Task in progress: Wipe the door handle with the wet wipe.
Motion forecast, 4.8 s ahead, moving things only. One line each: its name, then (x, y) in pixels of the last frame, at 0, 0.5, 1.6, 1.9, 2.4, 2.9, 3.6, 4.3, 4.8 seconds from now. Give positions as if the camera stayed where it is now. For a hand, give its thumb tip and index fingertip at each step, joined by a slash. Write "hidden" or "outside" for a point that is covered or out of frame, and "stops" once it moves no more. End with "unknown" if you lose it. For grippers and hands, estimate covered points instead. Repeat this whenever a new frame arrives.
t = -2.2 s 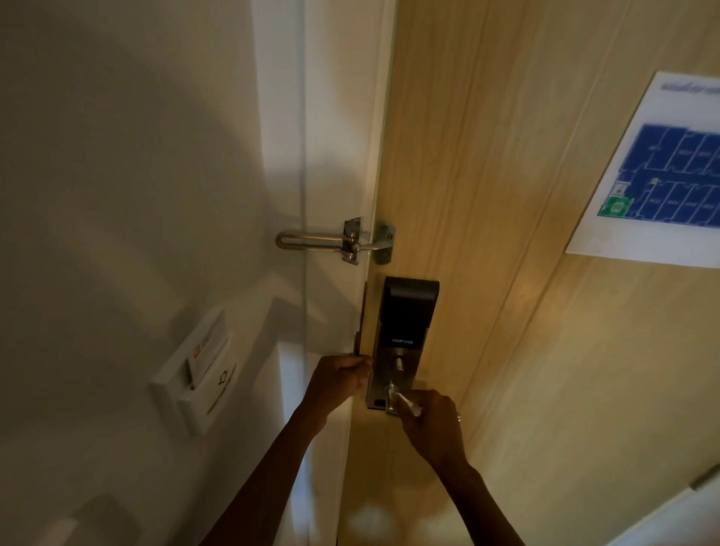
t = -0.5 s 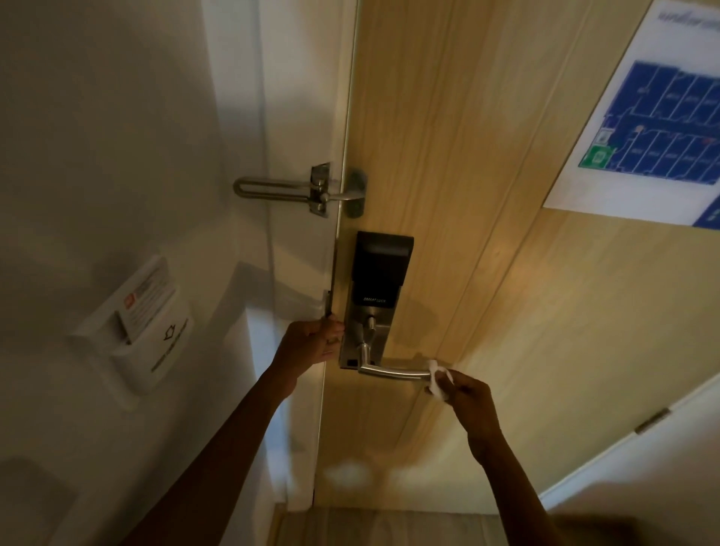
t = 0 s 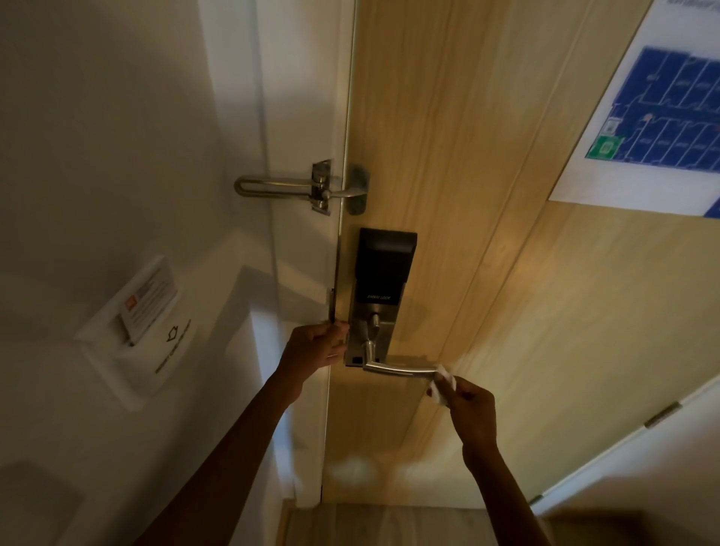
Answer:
white wet wipe: (443, 385) (442, 386) (369, 379) (368, 368) (367, 373) (377, 381) (451, 379) (392, 368) (377, 361)
left hand: (345, 323)/(350, 323) (344, 323)/(350, 323) (345, 304)/(353, 302) (341, 306)/(350, 300) (342, 307)/(351, 302) (347, 305)/(353, 311) (346, 312)/(350, 307) stops
right hand: (436, 376)/(430, 382) (440, 378)/(436, 372) (373, 382)/(365, 374) (366, 372)/(360, 354) (363, 376)/(360, 358) (370, 383)/(364, 370) (449, 382)/(445, 371) (391, 372)/(387, 359) (370, 355)/(372, 353)

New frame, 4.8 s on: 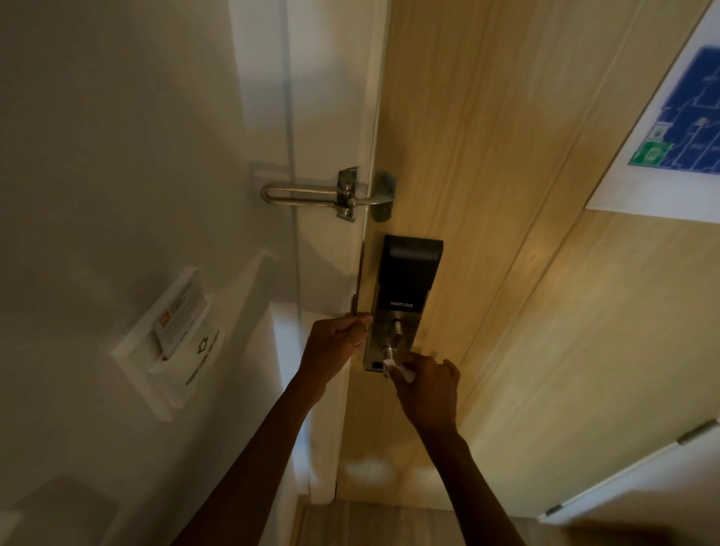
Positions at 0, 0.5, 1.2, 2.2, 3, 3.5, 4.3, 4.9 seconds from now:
white wet wipe: (398, 368) (396, 372) (393, 366) (400, 368) (419, 374) (460, 377) stops
left hand: (368, 321)/(374, 313) (368, 323)/(375, 315) (369, 322)/(377, 320) (372, 302)/(373, 301) (371, 302)/(377, 302) (380, 313)/(381, 304) (391, 321)/(384, 300) (368, 319)/(375, 303)
right hand: (391, 362)/(393, 359) (393, 376)/(393, 367) (396, 374)/(388, 366) (406, 365)/(406, 377) (405, 369)/(404, 369) (457, 380)/(457, 378) (451, 374)/(458, 371) (452, 378)/(458, 370)

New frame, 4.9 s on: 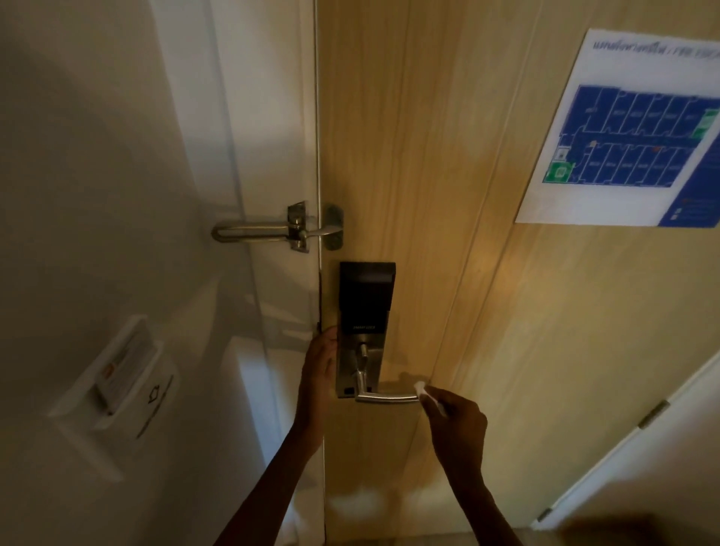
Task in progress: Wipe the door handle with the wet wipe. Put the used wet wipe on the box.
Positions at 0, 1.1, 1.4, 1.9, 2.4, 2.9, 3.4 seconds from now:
white wet wipe: (426, 395) (427, 393) (398, 395) (409, 393) (506, 437) (704, 538) outside
left hand: (332, 347)/(339, 329) (328, 349)/(343, 332) (327, 350)/(340, 332) (333, 358)/(339, 345) (358, 448)/(363, 449) (575, 469)/(580, 474) outside
right hand: (421, 394)/(427, 386) (429, 385)/(423, 392) (392, 395)/(389, 392) (402, 382)/(401, 390) (516, 430)/(515, 451) outside/(712, 545) outside

